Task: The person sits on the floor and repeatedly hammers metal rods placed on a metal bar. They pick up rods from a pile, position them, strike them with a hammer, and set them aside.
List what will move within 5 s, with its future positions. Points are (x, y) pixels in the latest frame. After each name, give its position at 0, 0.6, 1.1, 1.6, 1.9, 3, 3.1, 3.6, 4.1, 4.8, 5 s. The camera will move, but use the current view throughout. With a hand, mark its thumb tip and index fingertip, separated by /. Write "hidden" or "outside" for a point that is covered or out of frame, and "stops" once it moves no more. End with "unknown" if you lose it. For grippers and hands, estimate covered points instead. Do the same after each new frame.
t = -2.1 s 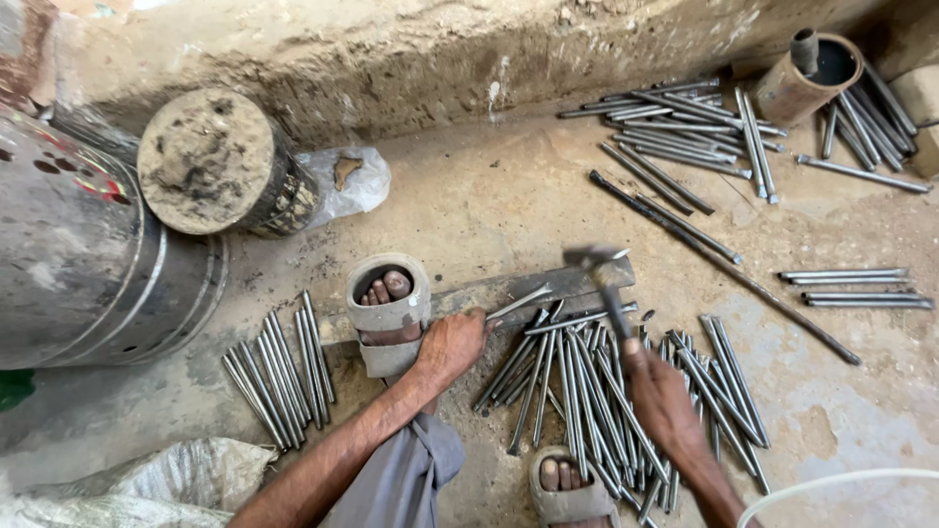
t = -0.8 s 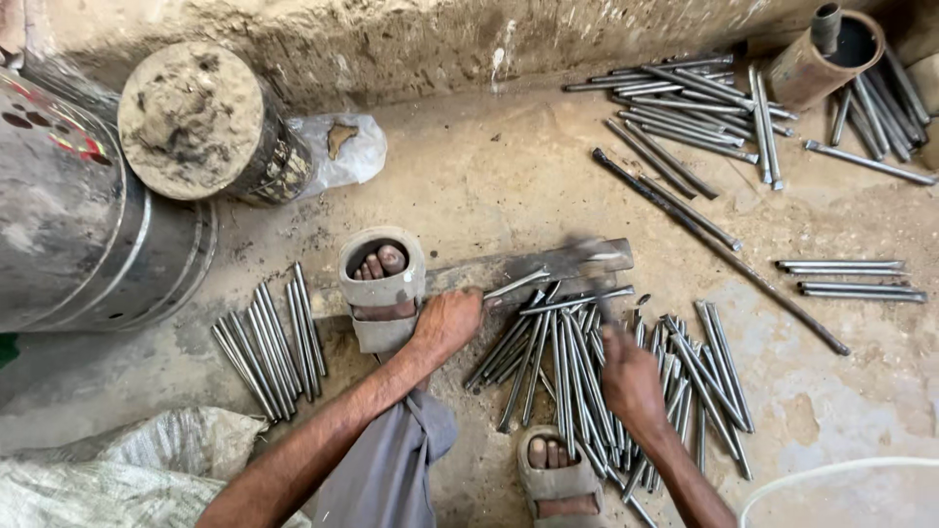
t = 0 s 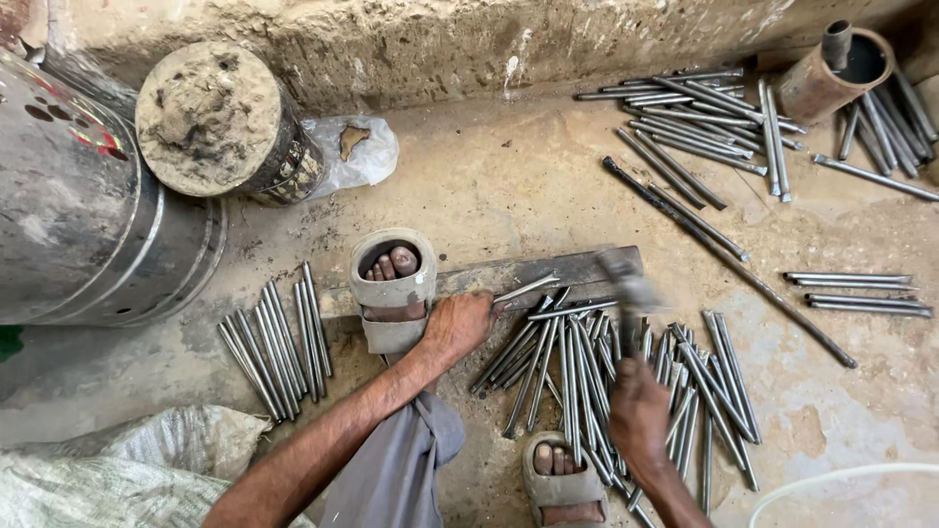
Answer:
hammer with dark handle: (628, 320) (585, 306) (602, 298) (618, 291) (625, 301) (632, 288) stops
steel rod: (521, 290) (517, 287) (519, 284) (520, 290) (524, 317) hidden hidden hidden hidden hidden hidden
steel rod: hidden hidden hidden hidden hidden hidden hidden hidden hidden (293, 327) (325, 320)
left hand: (498, 309)/(480, 310) (495, 304)/(481, 306) (498, 304)/(483, 309) (506, 307)/(485, 308) (499, 323)/(499, 313) (597, 413)/(576, 391) (580, 379)/(560, 353) (298, 317)/(288, 317) (341, 351)/(318, 360) (274, 330)/(260, 337) (299, 321)/(287, 323)
right hand: (629, 360)/(620, 359) (610, 344)/(608, 357) (623, 333)/(622, 361) (639, 330)/(633, 363) (641, 335)/(642, 351) (644, 329)/(636, 323) (630, 324)/(626, 301) (641, 300)/(626, 326) (645, 314)/(632, 354) stops

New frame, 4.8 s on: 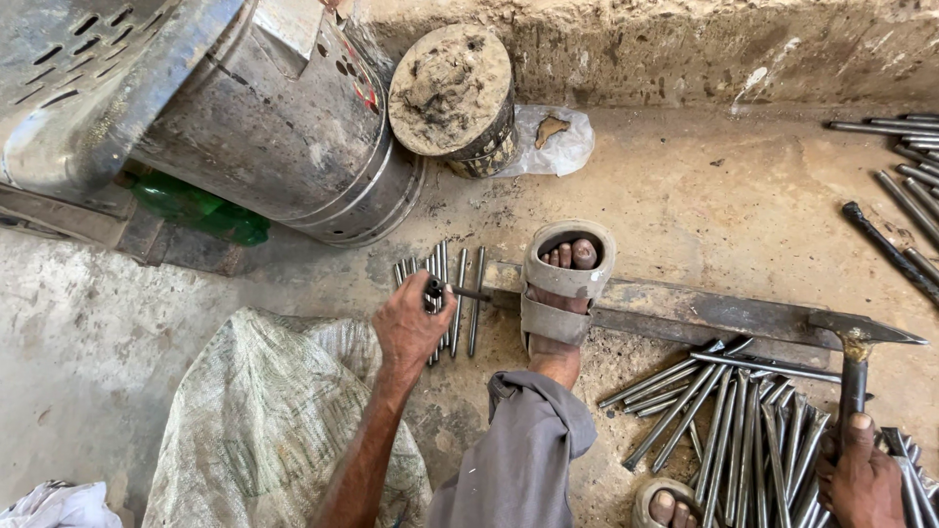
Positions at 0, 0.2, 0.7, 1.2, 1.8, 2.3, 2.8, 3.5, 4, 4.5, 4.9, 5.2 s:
hammer with dark handle: (854, 375) (854, 373) (855, 377) (868, 381) (859, 379) (858, 377) (848, 388) (898, 388) outside outside outside (838, 373)
steel rod: (461, 292) (487, 294) (496, 292) (573, 284) (709, 335) (719, 332) (719, 330) (716, 329) (716, 328) (717, 325) stops
left hand: (446, 288)/(432, 291) (466, 287)/(455, 286) (507, 292)/(496, 287) (555, 304)/(563, 304) (667, 355)/(663, 327) (676, 341)/(665, 333) stops
right hand: (861, 416)/(821, 451) (862, 417)/(822, 454) (865, 421)/(823, 458) (875, 431)/(837, 466) (871, 432)/(831, 467) (865, 435)/(831, 472) (857, 454)/(829, 483) (879, 457)/(855, 461) outside/(918, 469) outside/(911, 463) outside/(898, 475) (845, 432)/(830, 451)

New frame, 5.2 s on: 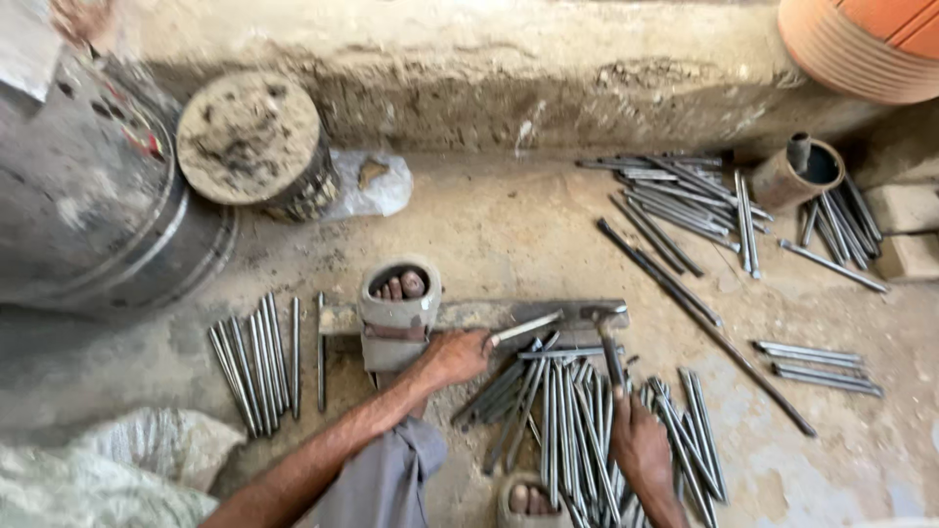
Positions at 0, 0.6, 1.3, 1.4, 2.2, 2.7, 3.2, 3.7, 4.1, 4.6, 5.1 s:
hammer with dark handle: (609, 349) (607, 351) (592, 357) (598, 354) (666, 346) (671, 350) (646, 347) (615, 352) (630, 338) (610, 348) (578, 360)
left hand: (495, 346)/(487, 347) (496, 342)/(488, 337) (488, 348)/(484, 339) (489, 346)/(484, 336) (477, 348)/(480, 340) (473, 348)/(476, 340) (476, 344)/(476, 341) (477, 342)/(476, 338) (480, 346)/(478, 338) (476, 346)/(472, 340) (491, 348)/(492, 335)
right hand: (619, 393)/(616, 410) (618, 400)/(612, 414) (607, 405)/(603, 414) (617, 399)/(609, 416) (643, 397)/(626, 409) (650, 405)/(634, 418) (634, 393)/(622, 410) (618, 402)/(612, 408) (629, 390)/(623, 395) (614, 391)/(610, 406) (589, 400)/(580, 415)

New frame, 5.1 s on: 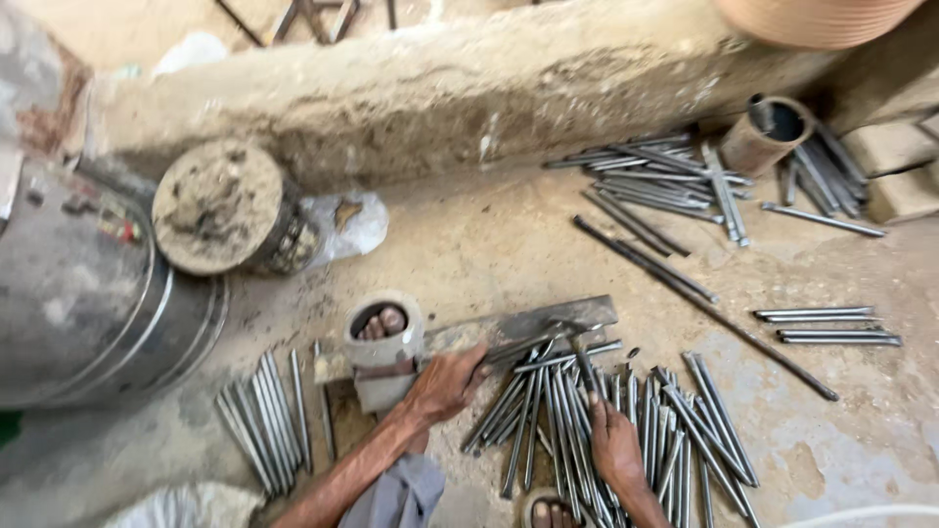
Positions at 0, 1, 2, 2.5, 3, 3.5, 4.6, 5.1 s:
hammer with dark handle: (582, 359) (577, 367) (585, 355) (601, 360) (584, 348) (597, 350) (631, 332) (591, 350)
right hand: (599, 399)/(595, 415) (592, 404)/(584, 423) (608, 393)/(609, 399) (625, 389)/(622, 405) (612, 379)/(611, 404) (619, 395)/(615, 415) (646, 388)/(638, 415) (613, 394)/(610, 413)

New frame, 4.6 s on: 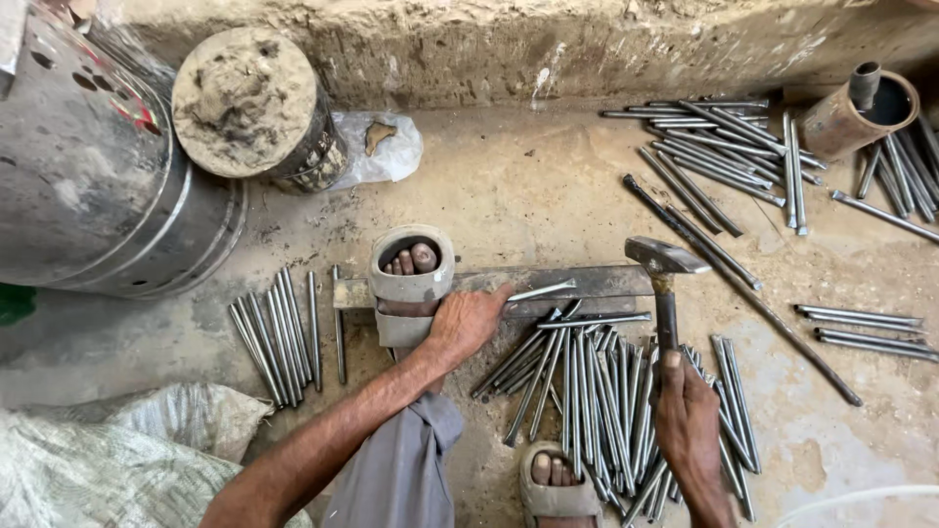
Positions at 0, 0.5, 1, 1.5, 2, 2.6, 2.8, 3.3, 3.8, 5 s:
hammer with dark handle: (665, 305) (616, 316) (609, 319) (632, 323) (689, 366) (648, 364) (652, 365) (652, 365) (659, 369) (611, 322)
steel rod: (538, 292) (537, 293) (527, 313) (561, 322) hidden hidden hidden hidden hidden hidden
steel rod: hidden hidden hidden hidden hidden hidden hidden (310, 311) (461, 279) (537, 297)
left hand: (498, 307)/(503, 293) (507, 308)/(502, 293) (501, 315)/(494, 309) (521, 341)/(514, 331) (598, 415)/(590, 405) (307, 296)/(304, 295) (316, 326)/(290, 325) (319, 338)/(302, 348) (408, 323)/(417, 319) (493, 321)/(492, 306)
right hand: (671, 363)/(653, 387) (633, 363)/(622, 380) (617, 359)/(615, 367) (639, 367)/(622, 398) (688, 399)/(669, 426) (654, 366)/(633, 390) (658, 372)/(637, 395) (657, 383)/(634, 405) (666, 410)/(641, 433) (624, 369)/(630, 370)

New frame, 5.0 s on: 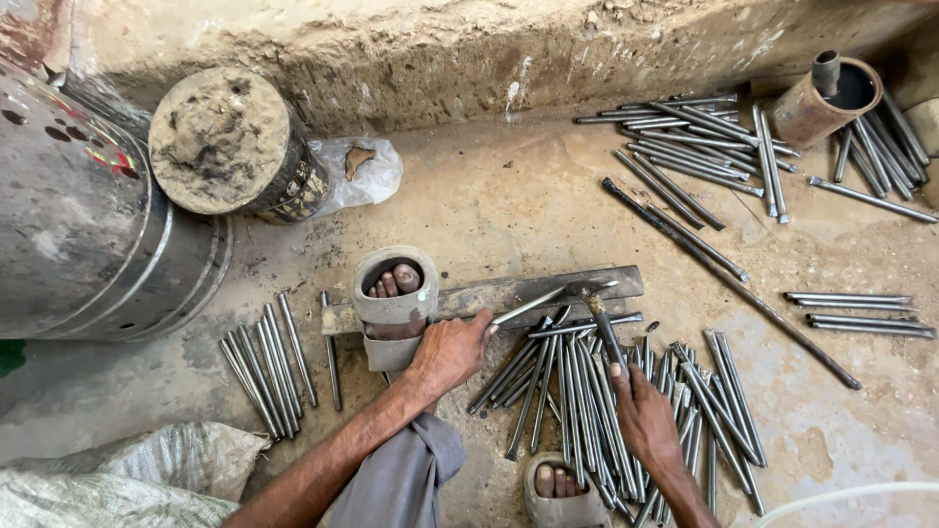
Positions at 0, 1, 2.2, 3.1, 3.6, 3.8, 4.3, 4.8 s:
hammer with dark handle: (603, 324) (736, 301) (619, 328) (709, 292) (680, 298) (600, 330) (598, 323) (636, 317)
right hand: (619, 371)/(626, 372) (682, 348)/(694, 334) (633, 370)/(632, 390) (697, 362)/(678, 364) (678, 361)/(670, 367) (628, 362)/(633, 364) (623, 359)/(621, 375) (641, 359)/(647, 367)

